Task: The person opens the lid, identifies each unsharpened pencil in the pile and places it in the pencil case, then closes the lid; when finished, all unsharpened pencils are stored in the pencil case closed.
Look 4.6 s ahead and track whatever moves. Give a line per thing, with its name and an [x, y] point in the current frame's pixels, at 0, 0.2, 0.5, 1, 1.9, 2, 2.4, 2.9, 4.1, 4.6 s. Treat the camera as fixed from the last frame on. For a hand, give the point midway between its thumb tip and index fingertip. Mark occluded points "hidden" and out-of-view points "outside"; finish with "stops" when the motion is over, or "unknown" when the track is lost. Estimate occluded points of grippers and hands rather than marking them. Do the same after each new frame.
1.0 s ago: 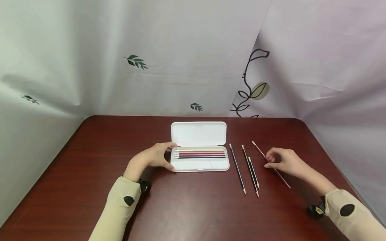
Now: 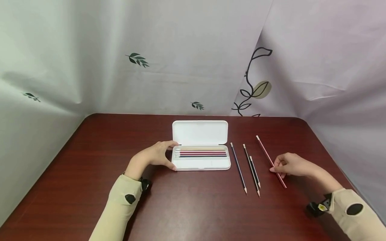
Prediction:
pink pencil: [271, 162] [268, 155] [258, 144] [234, 130] [204, 146] [203, 147] [203, 152] [203, 153] [202, 154] hidden
left hand: [174, 159] [174, 159] [174, 158] [174, 159] [174, 159] [174, 159] [174, 158] [173, 154] [172, 130] unknown
right hand: [273, 172] [269, 165] [258, 155] [232, 141] [208, 151] [208, 152] [208, 155] [210, 152] [221, 129] unknown

